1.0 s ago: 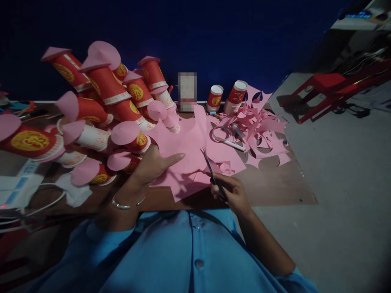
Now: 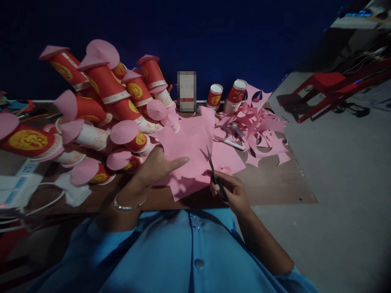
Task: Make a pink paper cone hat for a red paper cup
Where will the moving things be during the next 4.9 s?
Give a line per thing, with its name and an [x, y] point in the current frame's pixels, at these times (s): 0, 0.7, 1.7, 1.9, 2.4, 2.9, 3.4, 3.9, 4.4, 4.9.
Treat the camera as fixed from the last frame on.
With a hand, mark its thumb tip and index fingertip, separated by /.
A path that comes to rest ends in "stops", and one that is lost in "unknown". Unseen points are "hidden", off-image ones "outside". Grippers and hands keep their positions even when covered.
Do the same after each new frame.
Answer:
pink paper circle: [191, 155] [192, 157] [190, 155] [190, 155] [187, 154] [185, 152] [183, 152] [184, 152] [184, 154] [183, 156]
left hand: [190, 157]/[185, 145] [193, 159]/[186, 147] [193, 156]/[188, 148] [193, 157]/[188, 148] [190, 153]/[186, 147] [188, 151]/[185, 144] [186, 149]/[185, 140] [188, 148]/[185, 139] [192, 151]/[189, 146] [190, 153]/[188, 143]
right hand: [210, 184]/[206, 173] [211, 183]/[205, 177] [211, 182]/[208, 181] [212, 182]/[207, 181] [210, 181]/[203, 176] stops

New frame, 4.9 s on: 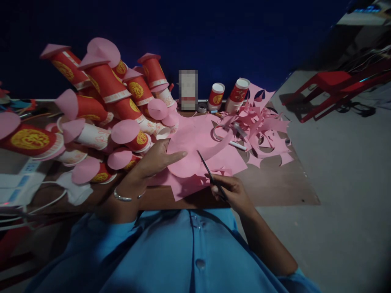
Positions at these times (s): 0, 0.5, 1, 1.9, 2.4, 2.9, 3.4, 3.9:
pink paper circle: [185, 156] [183, 157] [182, 159] [181, 160] [182, 163] [183, 166] stops

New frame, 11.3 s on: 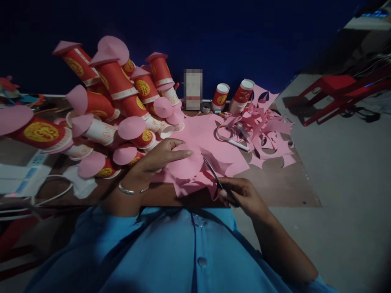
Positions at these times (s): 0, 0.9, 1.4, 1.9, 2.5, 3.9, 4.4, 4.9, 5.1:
black-handled scissors: [218, 179] [210, 164] [208, 158] [209, 154] [211, 147] [211, 147] [217, 145] [201, 157] [216, 148]
pink paper circle: hidden [184, 158] [184, 154] [185, 150] [188, 141] [187, 140] [186, 136] [180, 133] [181, 131]
jagged pink paper offcut: hidden [205, 178] [204, 176] [204, 175] [201, 173] [201, 173] [201, 173] [198, 174] [205, 165]
right hand: [217, 191]/[208, 183] [208, 175]/[202, 167] [208, 168]/[201, 162] [210, 162]/[203, 156] [211, 153]/[205, 151] [212, 153]/[206, 152] [211, 153]/[210, 142] [210, 165]/[202, 157] [223, 156]/[216, 148]

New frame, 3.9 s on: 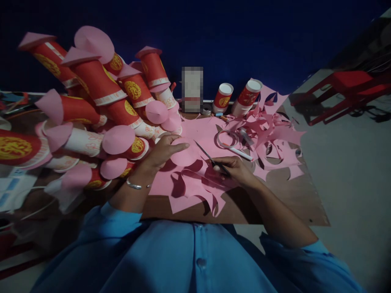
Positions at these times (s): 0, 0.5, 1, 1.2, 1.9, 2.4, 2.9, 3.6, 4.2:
black-handled scissors: [211, 160] [217, 155] [200, 167] [217, 159] [325, 114] [251, 126] [209, 143] [212, 146] [202, 148]
pink paper circle: [185, 151] [183, 148] [176, 142] [178, 140] [181, 141] [179, 139] [187, 149] [192, 152] [183, 153]
jagged pink paper offcut: [199, 188] [199, 188] [196, 186] [204, 178] [385, 80] [272, 133] stops
left hand: [193, 144]/[187, 145] [189, 138]/[185, 137] [177, 135]/[177, 131] [177, 136]/[176, 132] [181, 138]/[178, 134] [181, 141]/[177, 133] [188, 147]/[184, 141] [183, 139]/[189, 141] [186, 146]/[180, 151]
right hand: [212, 169]/[205, 164] [211, 165]/[210, 151] [209, 176]/[200, 167] [224, 168]/[217, 159] [335, 106]/[345, 92] [239, 130]/[253, 111] [198, 153]/[205, 143] [200, 155]/[207, 146] [199, 158]/[197, 152]

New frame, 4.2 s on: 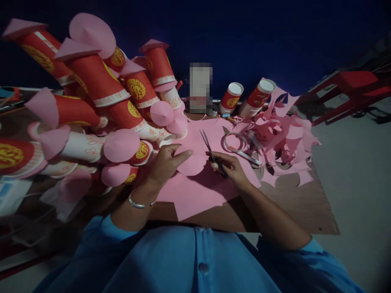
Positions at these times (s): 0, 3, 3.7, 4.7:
pink paper circle: [191, 159] hidden [187, 153] [187, 150]

